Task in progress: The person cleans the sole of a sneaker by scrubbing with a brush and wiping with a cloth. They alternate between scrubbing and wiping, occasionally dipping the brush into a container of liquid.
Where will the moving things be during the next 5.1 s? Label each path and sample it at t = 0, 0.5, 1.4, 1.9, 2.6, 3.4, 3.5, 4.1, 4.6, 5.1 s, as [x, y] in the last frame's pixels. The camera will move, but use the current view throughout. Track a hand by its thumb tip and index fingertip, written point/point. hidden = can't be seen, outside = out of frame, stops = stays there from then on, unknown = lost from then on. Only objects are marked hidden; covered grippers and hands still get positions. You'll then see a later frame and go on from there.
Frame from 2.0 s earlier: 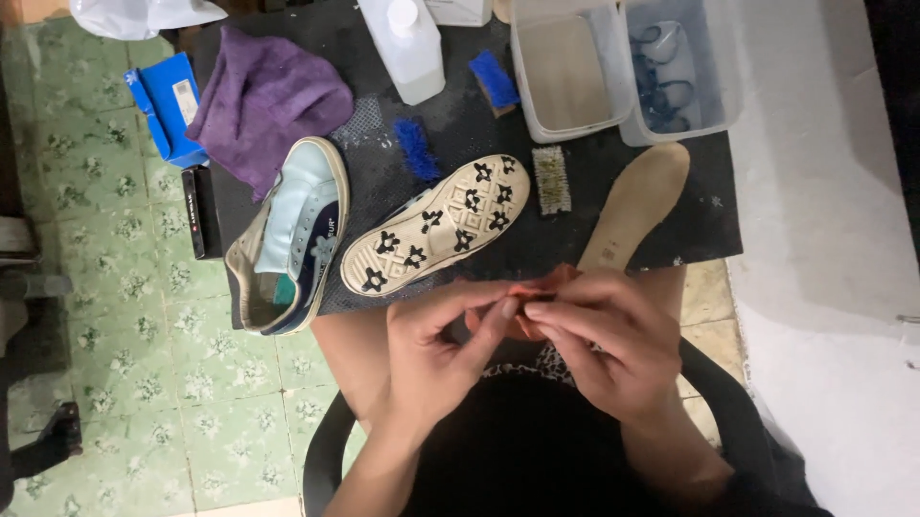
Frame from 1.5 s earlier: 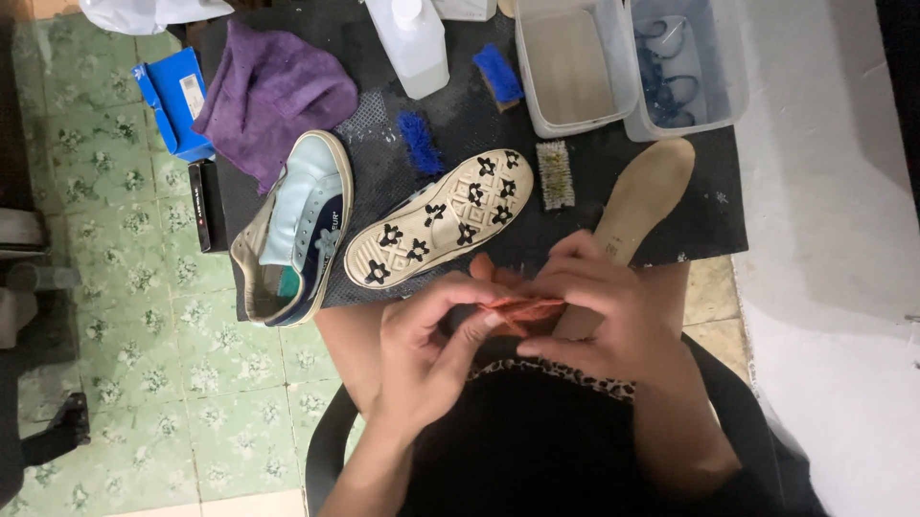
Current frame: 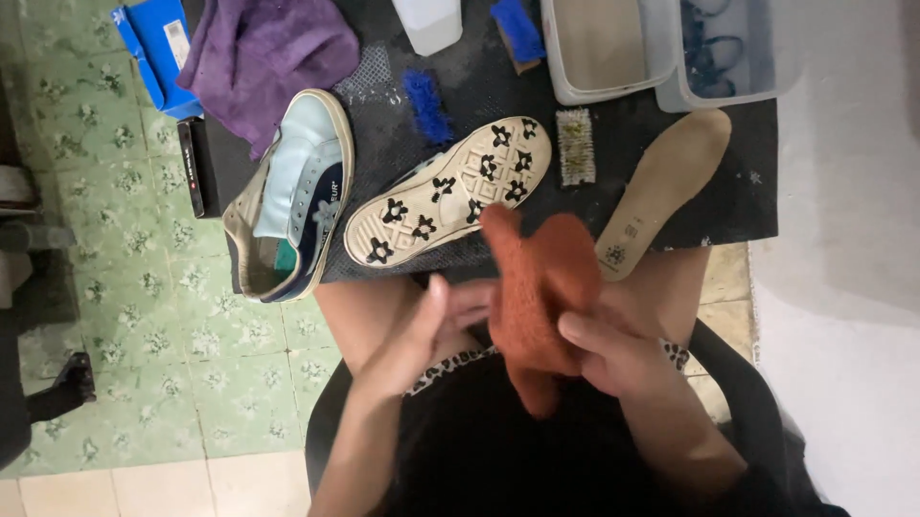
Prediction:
orange cloth: [543, 302] [512, 299] [483, 186] [547, 214] [451, 296] [473, 212] [431, 303] [482, 136] [480, 182] [482, 180]
left hand: [435, 279]/[518, 299] [494, 337]/[477, 289] [423, 257]/[379, 198] [425, 256]/[355, 179] [423, 266]/[362, 196] [423, 256]/[373, 199] [420, 250]/[369, 192] [429, 257]/[380, 202] stops
right hand: [565, 320]/[523, 298] [559, 328]/[588, 244] [427, 223]/[421, 189] [552, 174]/[600, 179] [461, 278]/[435, 274] [419, 275]/[415, 249] [420, 293]/[415, 305] [457, 156]/[451, 144] [463, 159]/[462, 154] [464, 157]/[454, 147]

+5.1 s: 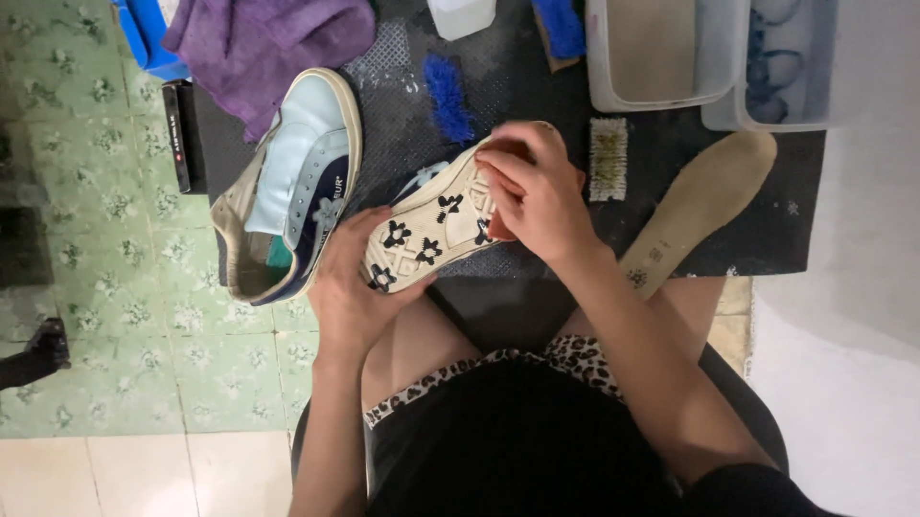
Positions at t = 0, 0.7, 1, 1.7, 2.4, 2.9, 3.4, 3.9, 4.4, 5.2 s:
orange cloth: [503, 194] [501, 195] [500, 205] [501, 236] [755, 200] [741, 199] stops
sneaker with flower-patterned cream sole: [460, 213] [460, 209] [460, 208] [465, 207] [472, 209] [460, 231] [465, 229] [459, 230] stops
dark-backed scrub brush with white bristles: [608, 158] [608, 158] [608, 158] [608, 158] [608, 158] [623, 155] [569, 167] [552, 173] [513, 190] [599, 225]
left hand: [436, 276]/[388, 216] [457, 265]/[422, 189] [461, 261]/[422, 193] [458, 266]/[425, 196] [466, 268]/[425, 191] [431, 294]/[412, 225] [496, 276]/[474, 177] [492, 271]/[465, 180] [483, 275]/[460, 184] [476, 279]/[446, 180]
right hand: [485, 166]/[475, 154] [477, 165]/[476, 155] [476, 177]/[476, 174] [484, 228]/[482, 226] [852, 185]/[874, 167] [610, 184]/[654, 143] [549, 186]/[552, 149] [535, 178]/[546, 149] [501, 207]/[490, 173] [610, 203]/[606, 172]

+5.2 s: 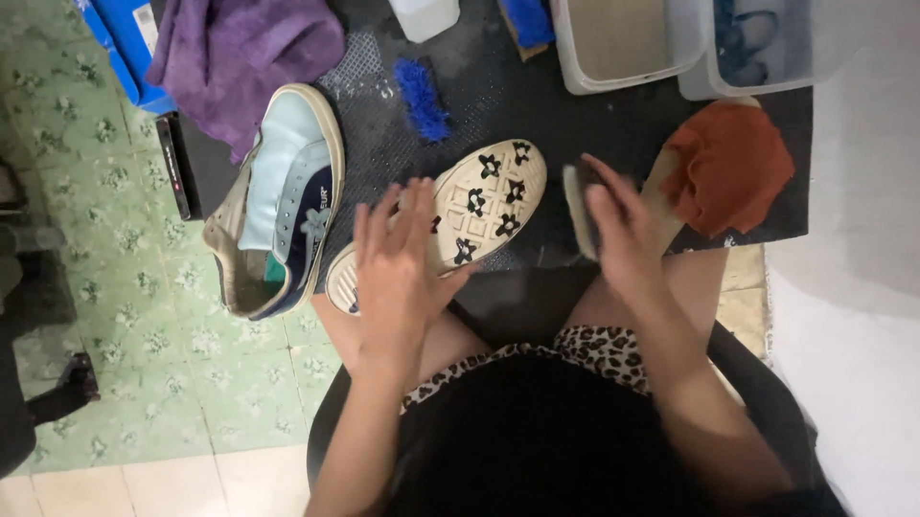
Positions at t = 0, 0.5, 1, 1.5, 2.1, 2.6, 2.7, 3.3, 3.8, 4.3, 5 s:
sneaker with flower-patterned cream sole: [443, 227] [447, 224] [442, 232] [438, 234] [438, 243] [448, 263] [455, 260] [450, 260] [456, 251] [458, 272] [495, 346]
dark-backed scrub brush with white bristles: [584, 210] [587, 253] [561, 214] [509, 197] [531, 200] [477, 244] [422, 317] [434, 303] [436, 322] [515, 223] [542, 373]
left hand: [469, 276]/[427, 181] [466, 248]/[405, 174] [424, 304]/[312, 234] [423, 297]/[313, 225] [421, 315]/[354, 257] [458, 328]/[408, 271] [409, 303]/[399, 277] [428, 324]/[392, 280] [421, 305]/[394, 270] [464, 347]/[383, 275] [468, 450]/[425, 346]
right hand: [592, 187]/[588, 157] [618, 248]/[570, 205] [544, 259]/[587, 154] [470, 223]/[494, 168] [507, 213]/[533, 154] [444, 275]/[458, 206] [385, 371]/[390, 284] [405, 370]/[403, 287] [405, 381]/[397, 304] [486, 263]/[494, 199] [537, 476]/[536, 351]

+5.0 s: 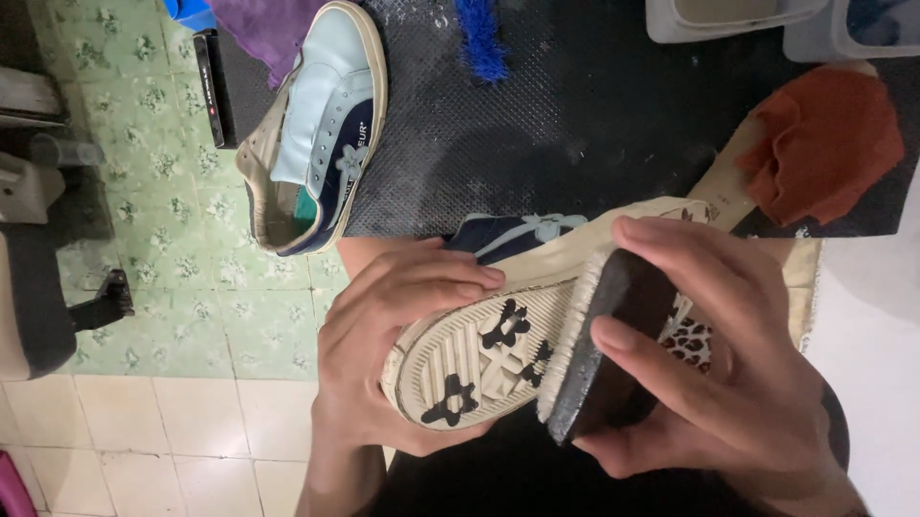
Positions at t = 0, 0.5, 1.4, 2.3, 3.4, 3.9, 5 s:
sneaker with flower-patterned cream sole: [546, 309] [533, 327] [515, 328] [426, 398] [481, 309] [453, 230] [477, 217]
dark-backed scrub brush with white bristles: [604, 345] [570, 355] [459, 431] [492, 388] [518, 246] [654, 229] [523, 190]
left hand: [504, 415]/[470, 298] [506, 430]/[480, 318] [487, 461]/[467, 323] [449, 475]/[472, 313] [493, 395]/[448, 268] [448, 318]/[371, 241] [461, 293]/[397, 212]
right hand: [576, 453]/[600, 319] [540, 451]/[552, 332] [447, 514]/[407, 457] [489, 443]/[484, 303] [492, 335]/[503, 233] [711, 233]/[654, 175] [483, 239]/[500, 167]

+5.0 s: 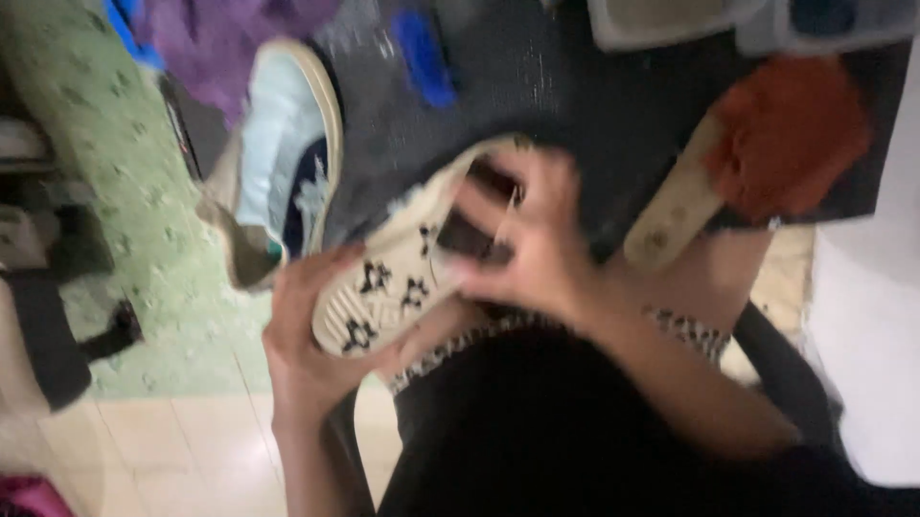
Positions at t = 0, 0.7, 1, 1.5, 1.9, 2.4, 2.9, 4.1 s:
sneaker with flower-patterned cream sole: [424, 251] [491, 204] [490, 198] [490, 198] [490, 198] [490, 198] [496, 208] [507, 214]
dark-backed scrub brush with white bristles: [479, 210] [469, 211] [469, 199] [471, 193] [478, 195] [497, 190] [463, 210] [530, 175]
left hand: [422, 322]/[344, 254] [465, 278]/[415, 203] [421, 325]/[402, 283] [512, 430]/[531, 427] [453, 314]/[470, 305] [437, 303]/[369, 144] [457, 292]/[379, 169] [477, 279]/[434, 201]
right hand: [445, 261]/[451, 191] [452, 262]/[465, 159] [451, 247]/[465, 145] [453, 233]/[462, 139] [458, 237]/[467, 134] [475, 241]/[497, 137] [434, 251]/[428, 181] [480, 202]/[515, 136]

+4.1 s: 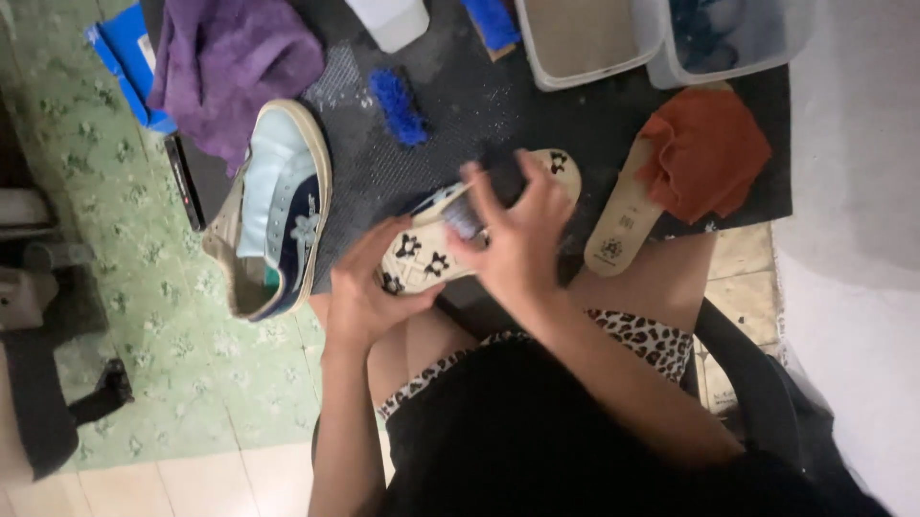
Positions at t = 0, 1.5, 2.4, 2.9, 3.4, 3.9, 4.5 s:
sneaker with flower-patterned cream sole: [467, 230] [483, 230] [472, 237] [469, 234] [468, 231] [465, 238] [488, 259]
dark-backed scrub brush with white bristles: [486, 198] [553, 188] [536, 180] [532, 182] [515, 196] [504, 209] [671, 226]
left hand: [449, 289]/[407, 225] [458, 284]/[445, 209] [462, 282]/[444, 213] [462, 283]/[445, 212] [461, 283]/[445, 216] [458, 289]/[438, 222] [505, 316]/[451, 206]
right hand: [448, 226]/[469, 167] [531, 229]/[546, 161] [509, 190]/[503, 159] [502, 187]/[522, 157] [502, 214]/[493, 187] [485, 225]/[476, 198] [705, 260]/[708, 170]

